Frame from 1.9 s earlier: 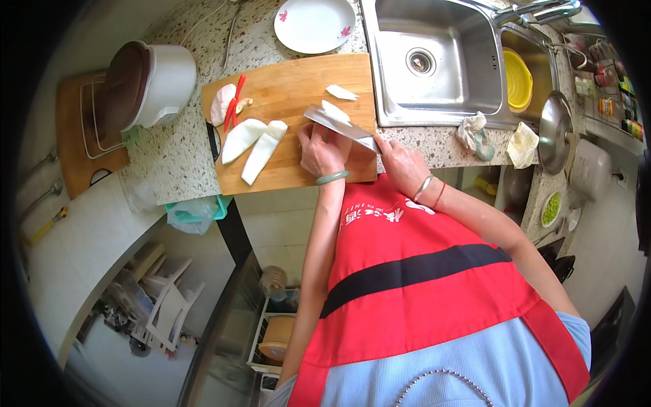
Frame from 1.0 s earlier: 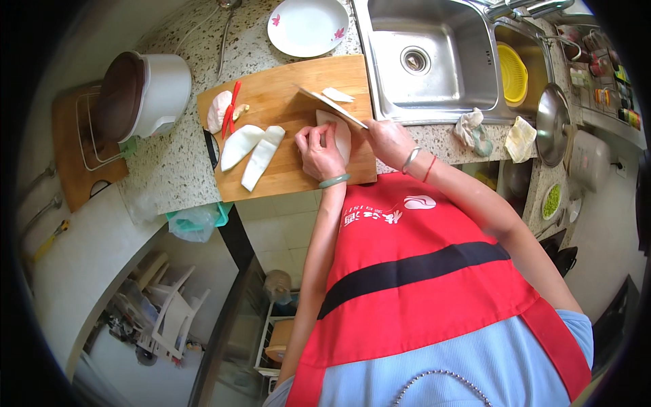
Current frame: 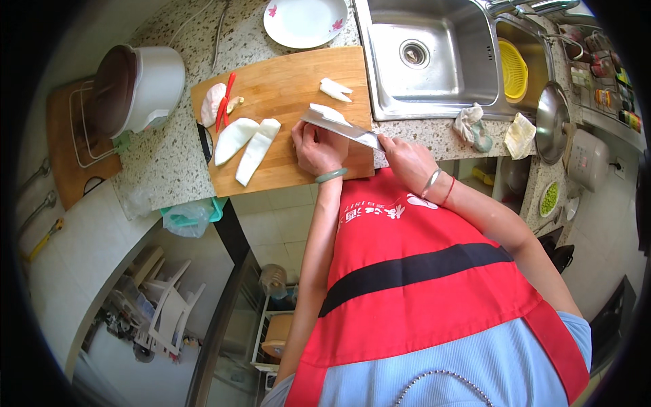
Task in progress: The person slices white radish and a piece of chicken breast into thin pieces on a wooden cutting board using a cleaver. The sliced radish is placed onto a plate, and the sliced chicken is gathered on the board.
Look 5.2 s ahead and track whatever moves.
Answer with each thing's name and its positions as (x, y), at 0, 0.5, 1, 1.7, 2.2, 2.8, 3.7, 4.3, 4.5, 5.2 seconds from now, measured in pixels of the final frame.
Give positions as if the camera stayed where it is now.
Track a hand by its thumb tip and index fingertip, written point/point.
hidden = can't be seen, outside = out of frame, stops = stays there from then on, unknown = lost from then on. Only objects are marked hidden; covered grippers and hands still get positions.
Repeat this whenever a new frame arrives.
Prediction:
steel cleaver with black handle: (344, 127) (329, 116) (343, 128) (333, 117) (342, 131) (337, 126) (340, 120) (347, 135) (346, 135) (342, 125)
left hand: (318, 125)/(316, 118) (323, 123)/(319, 122) (317, 128)/(315, 122) (335, 132)/(328, 128) (327, 135)/(324, 130) (330, 132)/(326, 133) (336, 134)/(329, 136) (332, 138)/(330, 136) (332, 138)/(330, 137) (330, 133)/(322, 132)
right hand: (392, 152)/(387, 143) (372, 134)/(372, 129) (392, 148)/(383, 136) (379, 135)/(377, 128) (392, 151)/(386, 142) (383, 138)/(381, 133) (378, 133)/(376, 129) (395, 159)/(391, 153) (392, 157)/(389, 153) (385, 145)/(382, 139)

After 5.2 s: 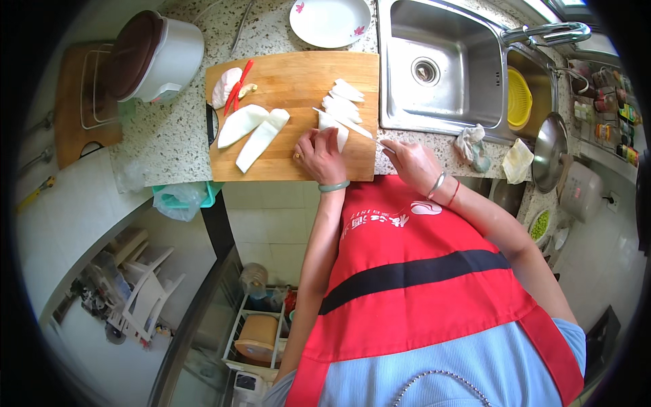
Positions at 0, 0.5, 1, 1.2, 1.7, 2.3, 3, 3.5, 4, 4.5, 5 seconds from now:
steel cleaver with black handle: (349, 127) (352, 132) (340, 123) (348, 131) (345, 129) (349, 132) (341, 132) (348, 131) (350, 138) (337, 118) (353, 135)
left hand: (335, 134)/(328, 132) (333, 133)/(327, 135) (334, 134)/(328, 137) (334, 132)/(329, 135) (332, 135)/(328, 135) (334, 137)/(330, 137) (333, 141)/(326, 137) (337, 138)/(331, 137) (332, 140)/(328, 141) (342, 150)/(330, 140) (336, 136)/(328, 139)
right hand: (388, 152)/(385, 146) (389, 161)/(390, 160) (380, 146)/(380, 141) (385, 155)/(387, 154) (375, 155)/(382, 156) (382, 158)/(387, 158) (377, 154)/(374, 149) (382, 155)/(385, 154) (380, 166)/(387, 169) (376, 142)/(376, 138) (389, 156)/(393, 155)

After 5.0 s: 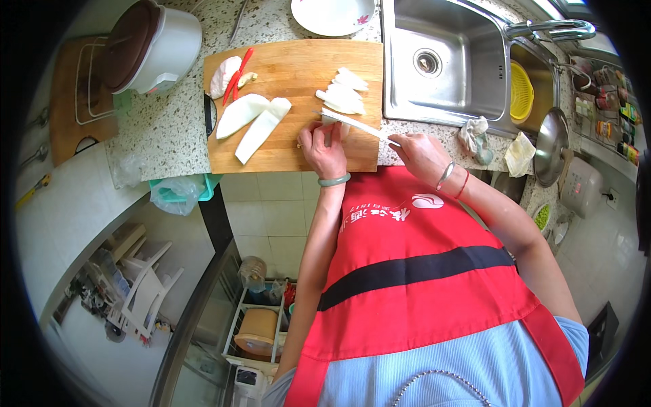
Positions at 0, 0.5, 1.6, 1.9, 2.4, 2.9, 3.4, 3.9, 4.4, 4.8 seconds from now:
steel cleaver with black handle: (356, 124) (341, 117) (337, 117) (344, 117) (349, 128) (337, 116) (347, 125) (342, 127) (336, 120) (347, 127)
right hand: (393, 146)/(397, 145) (377, 138)/(382, 138) (369, 137)/(375, 135) (376, 135)/(378, 132) (386, 151)/(395, 152) (372, 131)/(377, 132) (384, 145)/(390, 146) (377, 147)/(383, 148) (377, 140)/(382, 139) (386, 149)/(390, 149)

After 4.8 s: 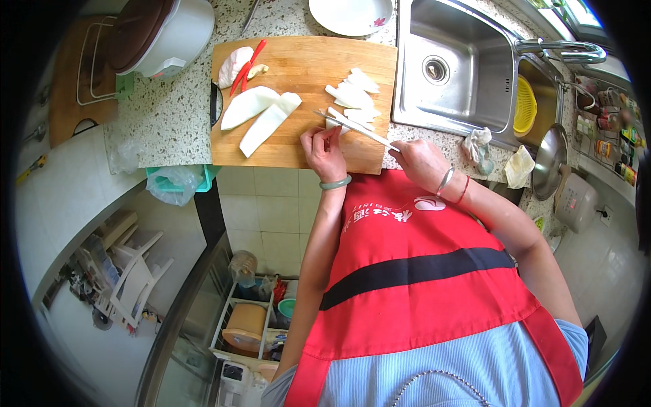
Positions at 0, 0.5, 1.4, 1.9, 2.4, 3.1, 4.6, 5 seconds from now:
steel cleaver with black handle: (355, 128) (346, 123) (355, 131) (358, 126) (358, 131) (349, 110) (349, 120) (341, 117)
right hand: (392, 153)/(396, 153) (380, 144)/(388, 146) (390, 156)/(394, 155) (394, 150)/(398, 149) (393, 159)/(400, 161) (382, 136)/(392, 140) (379, 147)/(382, 155) (371, 141)/(378, 144)

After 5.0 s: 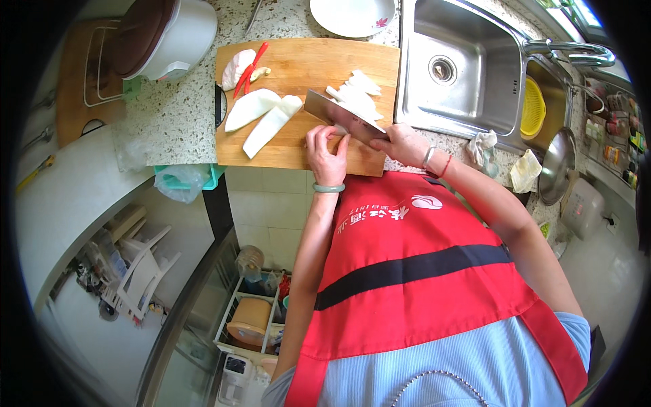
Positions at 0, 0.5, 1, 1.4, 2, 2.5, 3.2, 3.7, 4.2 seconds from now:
steel cleaver with black handle: (344, 118) (345, 116) (389, 120) (406, 93) (364, 118) (378, 28) (395, 28) (396, 23) (396, 33)
bunch of thin white radish slices: (357, 96) (357, 96) (358, 88) (353, 100) (337, 101) (353, 4) outside outside (354, 1)
left hand: (343, 134)/(334, 130) (360, 135)/(352, 113) (353, 104)/(351, 84) (371, 110)/(332, 88) (357, 97)/(336, 84) (369, 3)/outside outside (384, 26)/(383, 16) (354, 33)/(344, 15)
right hand: (373, 143)/(380, 146) (394, 130)/(391, 112) (435, 137)/(431, 122) (421, 127)/(429, 141) (373, 151)/(382, 162) (375, 61)/(385, 78) (409, 59)/(409, 69) (405, 60)/(405, 72) (408, 72)/(410, 85)

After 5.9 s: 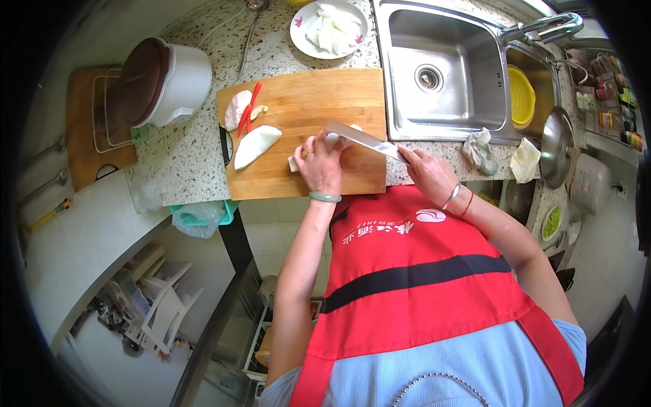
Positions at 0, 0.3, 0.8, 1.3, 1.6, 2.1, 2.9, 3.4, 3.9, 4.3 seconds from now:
steel cleaver with black handle: (363, 140) (365, 147) (364, 144) (352, 130) (357, 145) (344, 139) (343, 141) (347, 145) (336, 145) (347, 148)
long peeled white radish wedge: (324, 146) (325, 147) (325, 150) (323, 147) (324, 151) (321, 151) (319, 153) (316, 153) stops
left hand: (336, 150)/(341, 139) (344, 153)/(344, 145) (348, 146)/(344, 144) (348, 144)/(343, 146) (347, 146)/(342, 144) (346, 148)/(341, 151) (346, 149)/(340, 153) (344, 147)/(338, 150) (343, 151)/(337, 155) (336, 152)/(330, 155)
right hand: (410, 167)/(403, 150) (416, 169)/(409, 153) (420, 159)/(411, 149) (403, 149)/(393, 138) (412, 160)/(402, 150) (392, 151)/(385, 143) (392, 155)/(390, 152) (395, 158)/(393, 155) (381, 157)/(380, 154) (382, 159)/(385, 156)

